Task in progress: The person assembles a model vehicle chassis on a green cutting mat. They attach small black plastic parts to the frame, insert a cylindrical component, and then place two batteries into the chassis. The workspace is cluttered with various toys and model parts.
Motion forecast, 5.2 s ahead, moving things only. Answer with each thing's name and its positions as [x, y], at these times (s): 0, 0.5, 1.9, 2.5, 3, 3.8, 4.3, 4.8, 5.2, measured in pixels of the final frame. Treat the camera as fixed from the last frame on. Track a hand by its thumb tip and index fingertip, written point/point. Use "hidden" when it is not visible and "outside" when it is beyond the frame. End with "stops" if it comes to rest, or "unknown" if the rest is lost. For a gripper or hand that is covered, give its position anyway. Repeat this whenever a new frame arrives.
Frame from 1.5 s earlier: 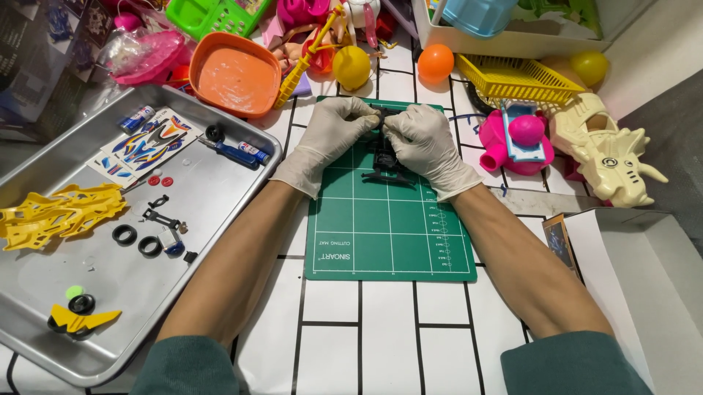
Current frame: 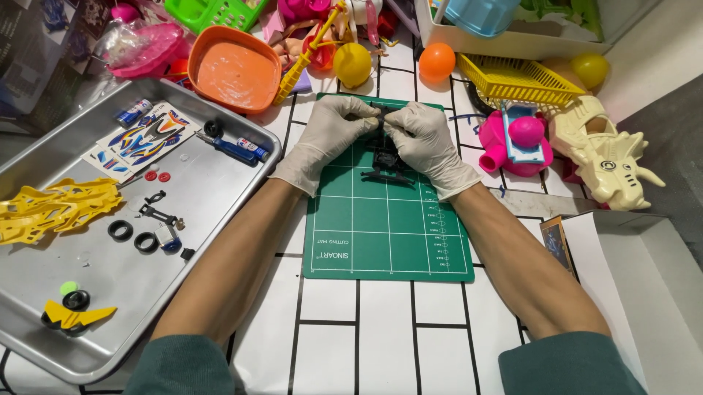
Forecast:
left hand: [383, 126]/[381, 110] [382, 115]/[384, 94] [382, 114]/[383, 97] [383, 123]/[382, 105] [383, 120]/[380, 106] [380, 113]/[382, 91] [379, 112]/[382, 97] [382, 123]/[382, 107] [381, 114]/[383, 99]
right hand: [385, 118]/[383, 124] [383, 113]/[384, 112] [386, 114]/[386, 111] [384, 118]/[382, 120] [383, 116]/[381, 118] [384, 114]/[385, 108] [383, 115]/[384, 107] [382, 120]/[381, 117] [380, 116]/[379, 108]

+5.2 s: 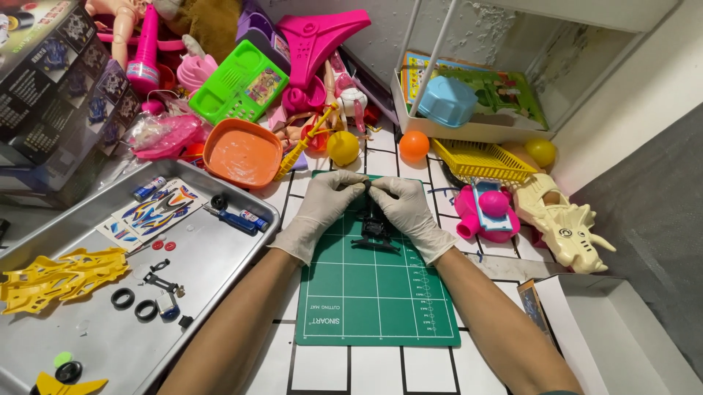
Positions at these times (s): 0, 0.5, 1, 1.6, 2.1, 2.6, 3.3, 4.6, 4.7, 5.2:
small black wheel: [367, 184] [368, 185] [368, 185] [378, 185] [411, 183] [406, 200] [393, 205] stops
left hand: [367, 189]/[368, 177] [366, 186]/[366, 175] [367, 187]/[370, 177] [367, 186]/[365, 170] [377, 157]/[382, 140] [243, 168]/[240, 167] [141, 298]/[148, 274] [49, 366]/[65, 352] [58, 366]/[70, 348] [145, 309]/[148, 275]
right hand: [366, 191]/[365, 184] [367, 192]/[366, 186] [367, 192]/[367, 185] [381, 180]/[381, 169] [410, 170]/[410, 163] [402, 195]/[402, 185] [427, 185]/[438, 136] [378, 222]/[367, 170] [378, 221]/[368, 169] [374, 225]/[357, 178]

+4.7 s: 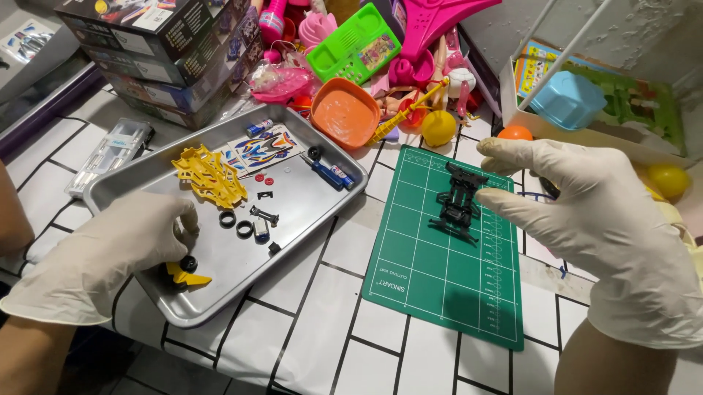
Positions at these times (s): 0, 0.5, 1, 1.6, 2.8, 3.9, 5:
small silver motor with blue end: [260, 230] [260, 230] [264, 231] [414, 237] [466, 220] [476, 203] [501, 140]
left hand: [181, 254]/[190, 243] [246, 230]/[252, 202] [255, 244]/[251, 229] [403, 240]/[422, 230] [417, 248]/[425, 223] [276, 162]/[281, 159] [511, 155]/[510, 145]
right hand: [486, 200]/[489, 146] [481, 204]/[477, 153] [480, 203]/[475, 152] [475, 217]/[457, 193] [469, 228]/[454, 207] [477, 209]/[464, 195] [489, 161]/[501, 139]

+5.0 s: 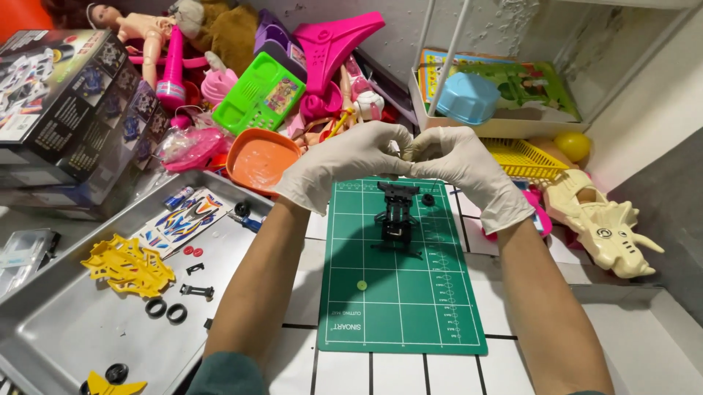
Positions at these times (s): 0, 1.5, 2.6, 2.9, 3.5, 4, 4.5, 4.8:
small silver motor with blue end: [403, 157] [408, 160] [422, 150] [421, 146] [415, 135] [418, 136] [404, 155] [414, 158]
left hand: [412, 172]/[411, 161] [419, 174]/[427, 156] [428, 160]/[426, 166] [431, 158]/[427, 162] [425, 148]/[438, 126] [419, 149]/[436, 124] [405, 166]/[417, 149] [415, 167]/[426, 155]
right hand: [399, 179]/[404, 155] [423, 176]/[428, 153] [437, 170]/[446, 149] [435, 164]/[445, 144] [427, 142]/[441, 130] [422, 145]/[437, 132] [407, 171]/[420, 154] [414, 170]/[428, 151]

